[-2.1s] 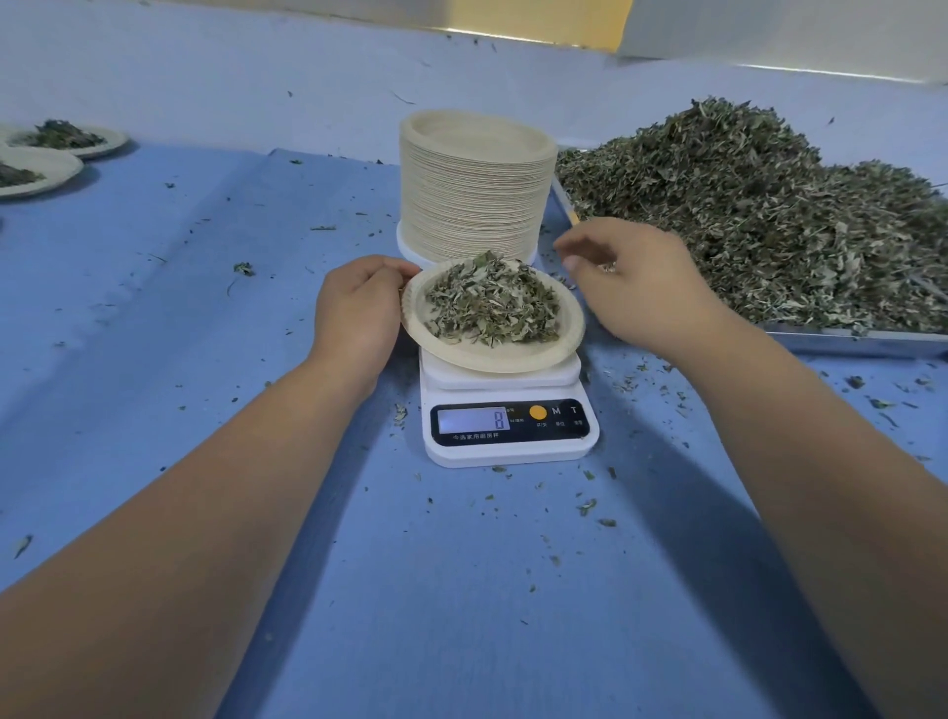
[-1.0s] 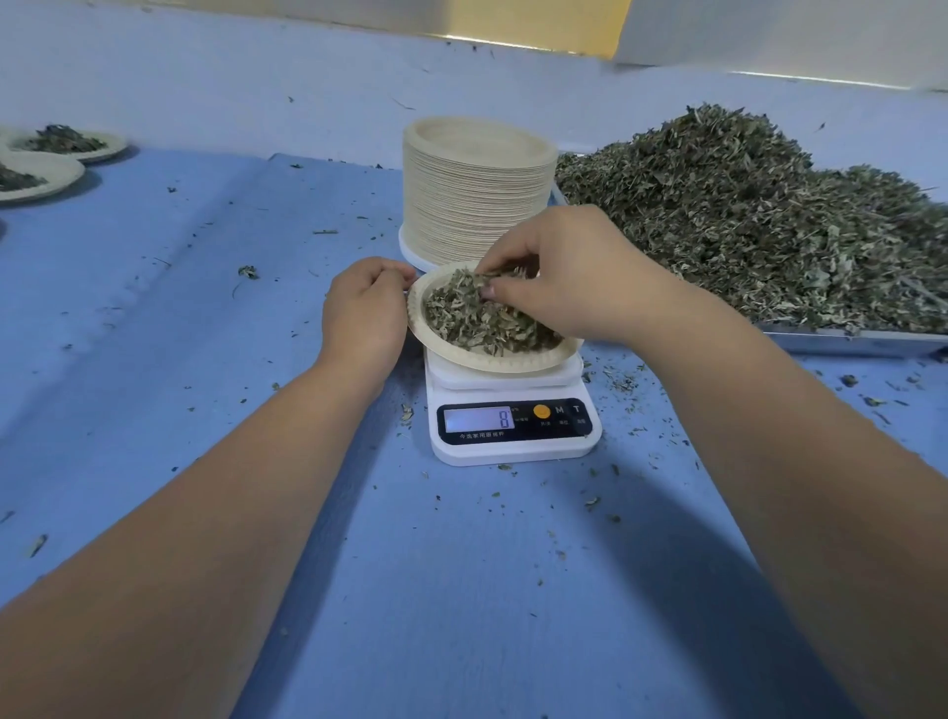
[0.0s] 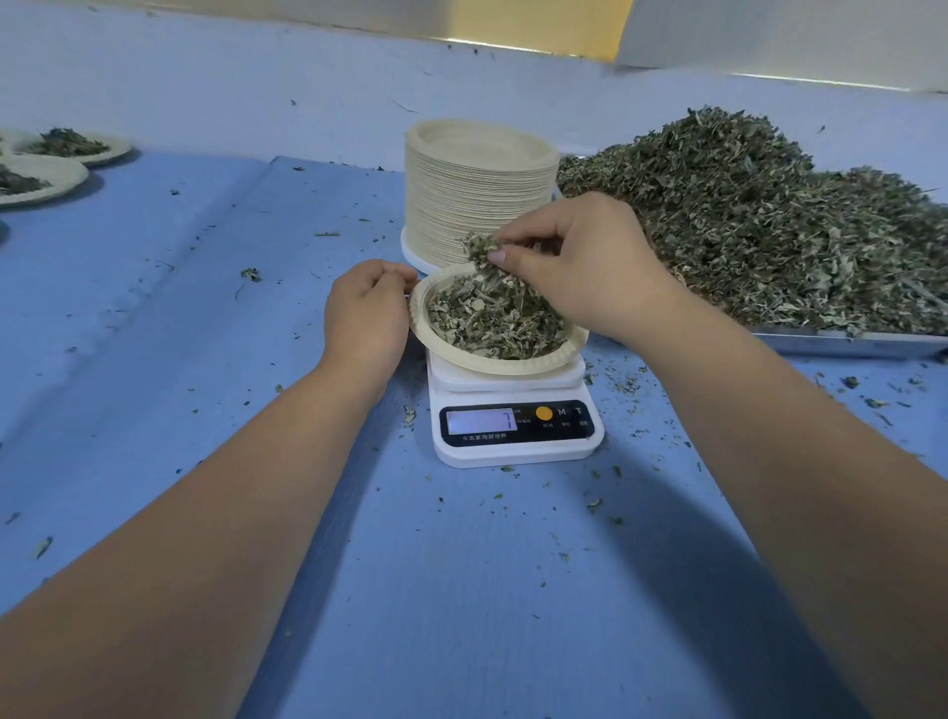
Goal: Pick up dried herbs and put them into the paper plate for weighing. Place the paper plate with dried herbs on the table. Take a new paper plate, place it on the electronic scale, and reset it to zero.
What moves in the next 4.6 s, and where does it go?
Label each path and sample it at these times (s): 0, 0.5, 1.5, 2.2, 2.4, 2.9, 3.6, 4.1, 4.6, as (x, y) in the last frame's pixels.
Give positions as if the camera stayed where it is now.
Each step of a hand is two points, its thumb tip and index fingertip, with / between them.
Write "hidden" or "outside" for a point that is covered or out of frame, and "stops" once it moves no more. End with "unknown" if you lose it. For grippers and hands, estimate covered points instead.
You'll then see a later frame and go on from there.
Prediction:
paper plate with dried herbs: (498, 320) (498, 320) (360, 311) outside outside outside outside hidden hidden
pinch of dried herbs: (483, 252) (626, 281) hidden hidden hidden hidden hidden hidden hidden
left hand: (392, 287)/(420, 278) (397, 289)/(432, 280) (265, 274)/(291, 256) outside outside outside (369, 178)/(372, 138) (481, 177)/(490, 175) (483, 181)/(544, 134)
right hand: (496, 243)/(493, 230) (630, 280)/(627, 271) (378, 337)/(427, 343) outside outside outside (523, 312)/(525, 270) (610, 313)/(629, 313) (612, 315)/(625, 318)

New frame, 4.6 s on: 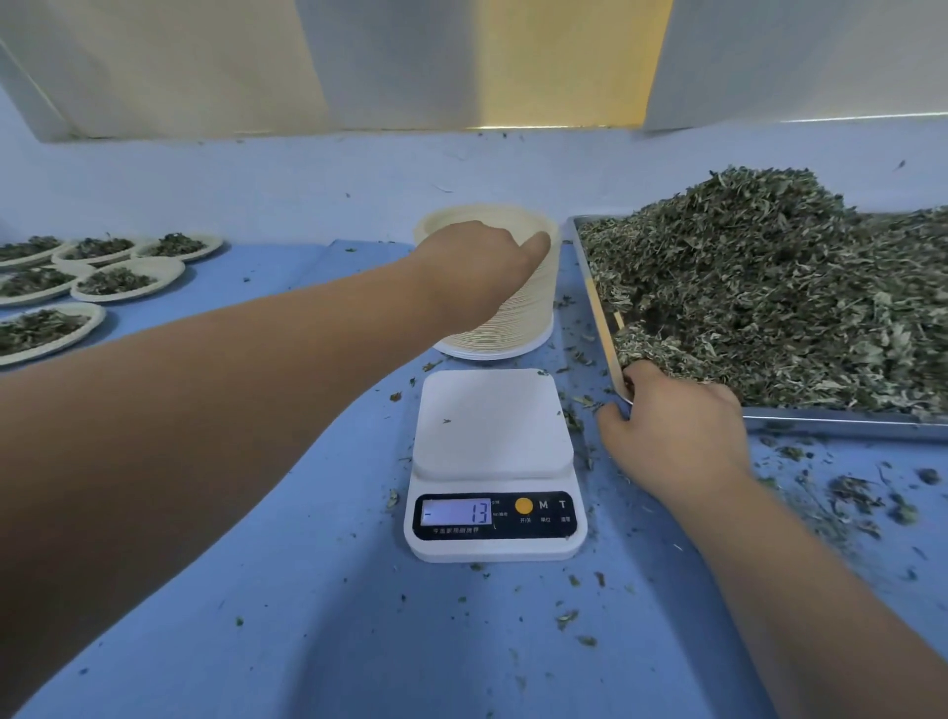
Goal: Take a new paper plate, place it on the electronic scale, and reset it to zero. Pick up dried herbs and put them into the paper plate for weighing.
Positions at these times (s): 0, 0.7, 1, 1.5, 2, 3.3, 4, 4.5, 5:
beige paper plate: (492, 221) (506, 215) (496, 217) (500, 386) (499, 412) stops
left hand: (478, 266)/(538, 219) (471, 260)/(545, 196) (431, 223)/(458, 222) (418, 393)/(426, 374) (386, 392)/(394, 374) (385, 378)/(382, 406) (381, 385)/(383, 411) (381, 374)/(395, 393) (383, 386)/(381, 422)
right hand: (615, 393)/(631, 396) (612, 396)/(631, 395) (607, 398)/(628, 394) (563, 403)/(559, 333) (599, 421)/(544, 366) (591, 356)/(635, 399) (553, 252)/(591, 306) (513, 292)/(537, 319) (606, 329)/(639, 361)

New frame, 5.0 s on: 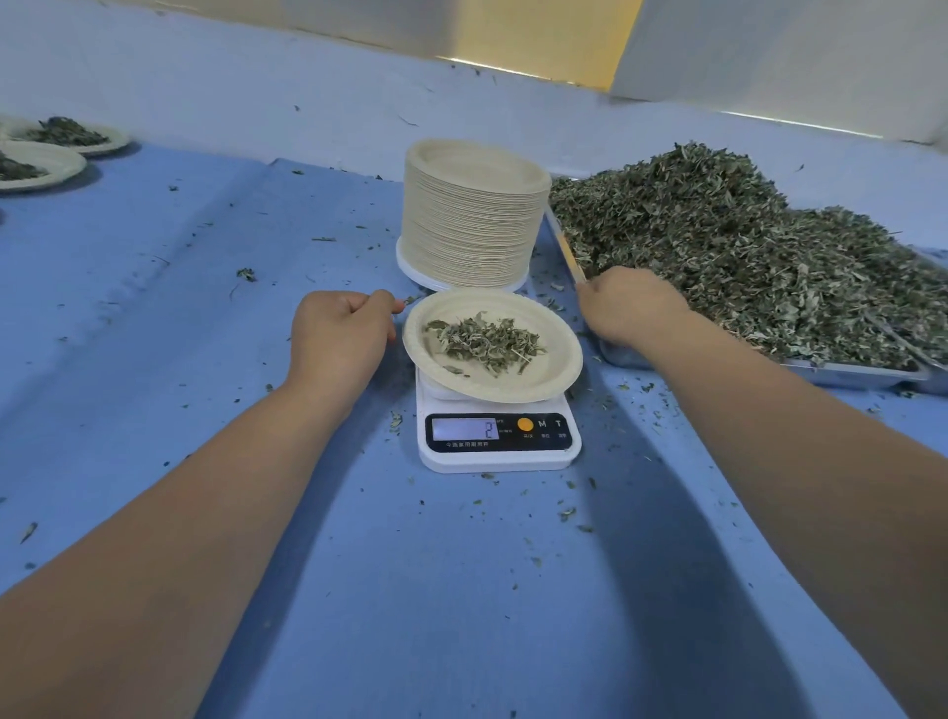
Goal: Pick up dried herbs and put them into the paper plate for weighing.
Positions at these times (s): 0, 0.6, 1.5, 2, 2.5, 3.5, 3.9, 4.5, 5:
left hand: (378, 312)/(376, 348) (375, 296)/(385, 338) (374, 290)/(384, 335) (375, 293)/(384, 336) (378, 292)/(390, 336) (379, 306)/(408, 319) (384, 310)/(412, 318) (388, 315)/(403, 323) (387, 318)/(407, 326)
right hand: (582, 277)/(606, 310) (561, 276)/(589, 322) (565, 297)/(591, 319) (601, 269)/(636, 313) (530, 188)/(570, 243) (586, 299)/(613, 342) (584, 302)/(617, 344) (620, 290)/(652, 345) (579, 306)/(624, 353)

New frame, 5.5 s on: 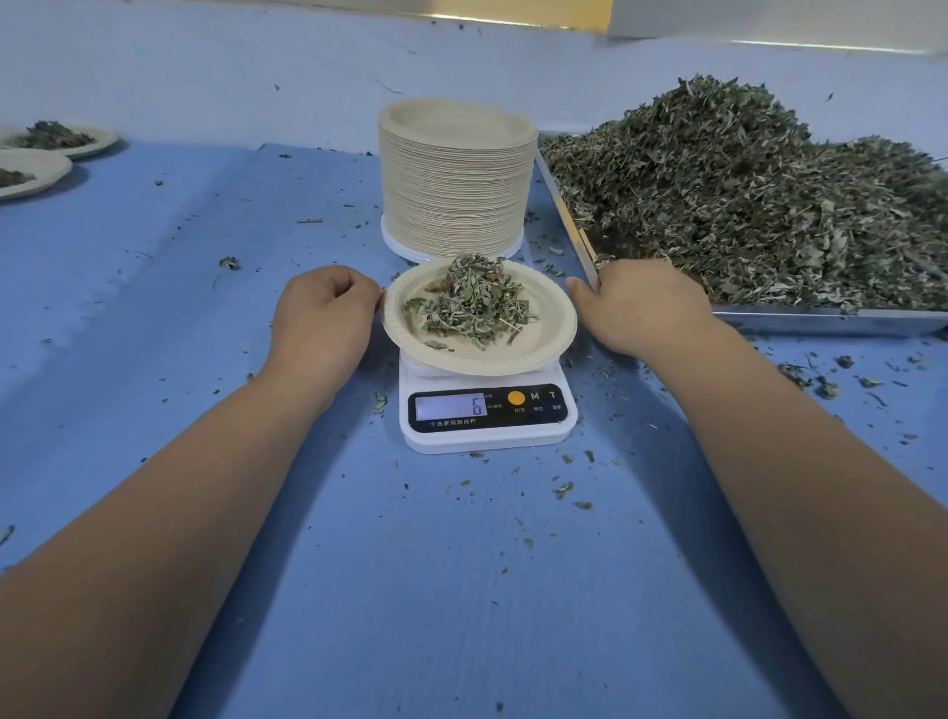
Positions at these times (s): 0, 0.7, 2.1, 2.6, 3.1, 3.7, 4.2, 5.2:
beige paper plate: (480, 316) (480, 316) (480, 316) (480, 316) (480, 316) (480, 316) (480, 316) (319, 309)
left hand: (363, 297)/(382, 307) (359, 293)/(380, 303) (367, 293)/(381, 308) (364, 297)/(380, 311) (360, 295)/(381, 308) (362, 289)/(376, 307) (362, 292)/(370, 313) (219, 287)/(236, 253)
right hand: (571, 272)/(614, 306) (467, 231)/(514, 277) (638, 271)/(642, 256) (590, 255)/(613, 294) (609, 215)/(637, 270) (460, 217)/(470, 267) (608, 210)/(621, 252) (365, 281)/(403, 287)

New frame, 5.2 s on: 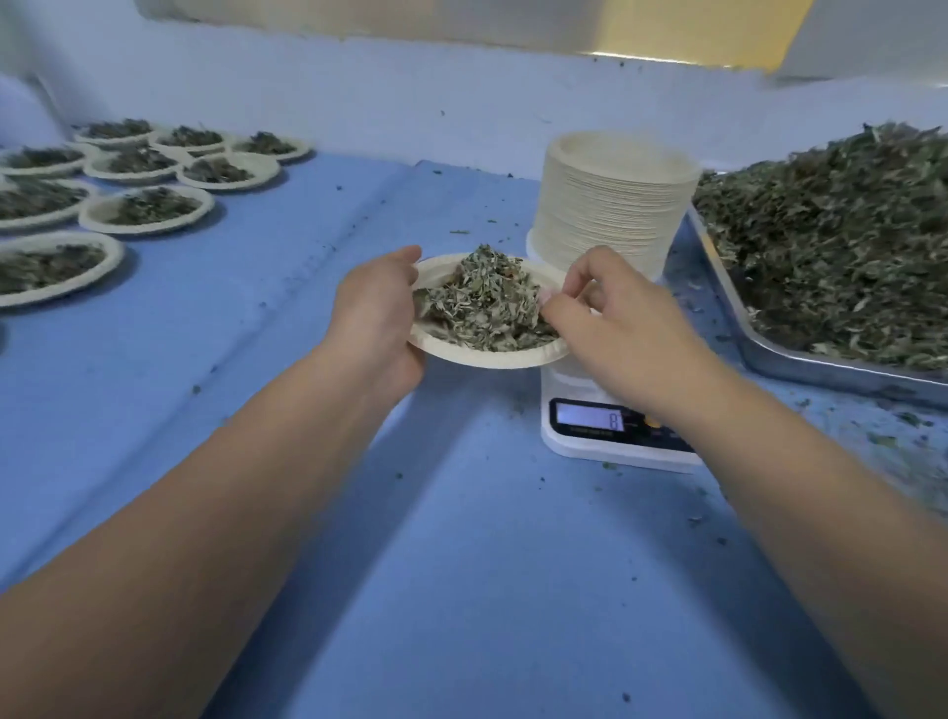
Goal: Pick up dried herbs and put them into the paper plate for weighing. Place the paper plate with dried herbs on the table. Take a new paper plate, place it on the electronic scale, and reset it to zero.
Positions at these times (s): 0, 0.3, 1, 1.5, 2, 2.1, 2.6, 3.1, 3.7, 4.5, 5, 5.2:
beige paper plate: (489, 310) (151, 358) outside outside hidden hidden hidden hidden hidden hidden hidden hidden
beige paper plate: (624, 159) (624, 159) (624, 159) (624, 159) (624, 159) (624, 159) (624, 159) (633, 158) (641, 154) (617, 310) (613, 331) (613, 331)
left hand: (406, 280)/(421, 253) (36, 356)/(69, 311) outside outside (500, 229)/(526, 252) (597, 222)/(608, 241) (624, 195)/(637, 190) (604, 174)/(626, 170) (621, 142)/(660, 99) (544, 289)/(567, 259) (505, 303)/(529, 268) (517, 265)/(534, 252)
right hand: (538, 291)/(566, 301) (198, 329)/(235, 336) outside outside (527, 305)/(514, 269) (626, 296)/(621, 267) (723, 307)/(753, 334) (729, 314)/(754, 340) (727, 310)/(753, 335) (702, 302)/(704, 266) (749, 338)/(692, 282) (789, 295)/(758, 262)

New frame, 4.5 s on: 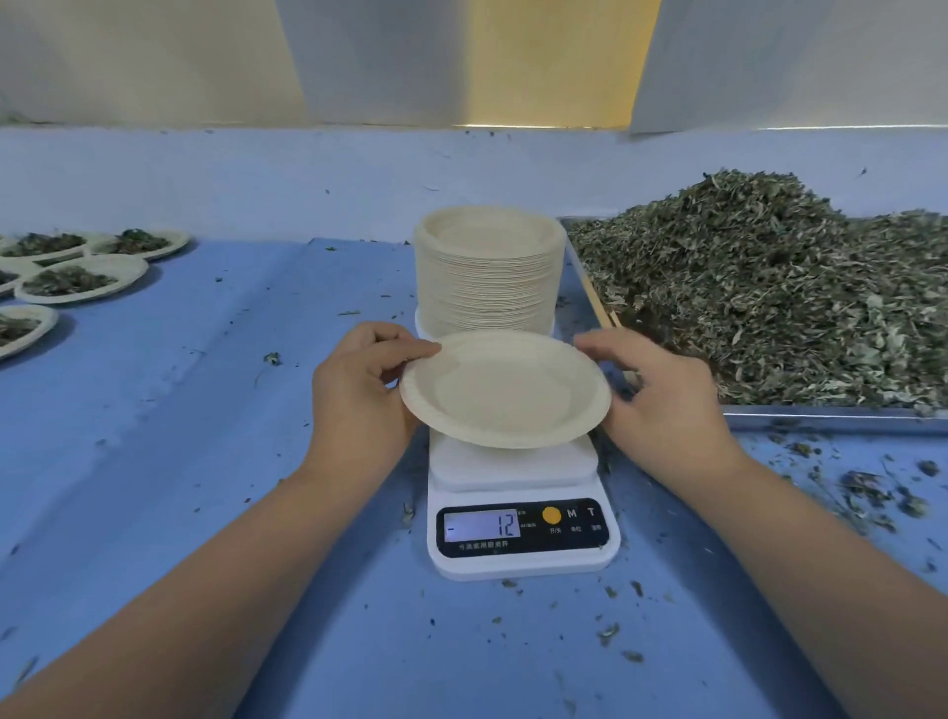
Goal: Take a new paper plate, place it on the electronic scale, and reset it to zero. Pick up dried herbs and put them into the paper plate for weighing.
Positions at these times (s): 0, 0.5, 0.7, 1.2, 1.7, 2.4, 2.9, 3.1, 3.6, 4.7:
beige paper plate: (505, 387) (506, 408) stops
handful of dried herbs: hidden hidden hidden hidden (687, 325) (688, 295) (681, 299) (683, 281) (669, 291) (628, 183)
left hand: (425, 378)/(438, 347) (391, 394)/(409, 354) (391, 357)/(409, 339) (404, 351)/(421, 343) (400, 358)/(422, 349) (400, 361)/(423, 352) (402, 361)/(427, 357) (401, 362)/(427, 354) (401, 363)/(426, 355) (408, 371)/(432, 360)
right hand: (581, 373)/(576, 334) (639, 394)/(574, 347) (665, 348)/(631, 318) (677, 378)/(714, 396) (669, 346)/(703, 310) (677, 294)/(679, 282) (672, 294)/(688, 290) (673, 276)/(687, 274) (665, 295)/(681, 300) (615, 183)/(629, 210)

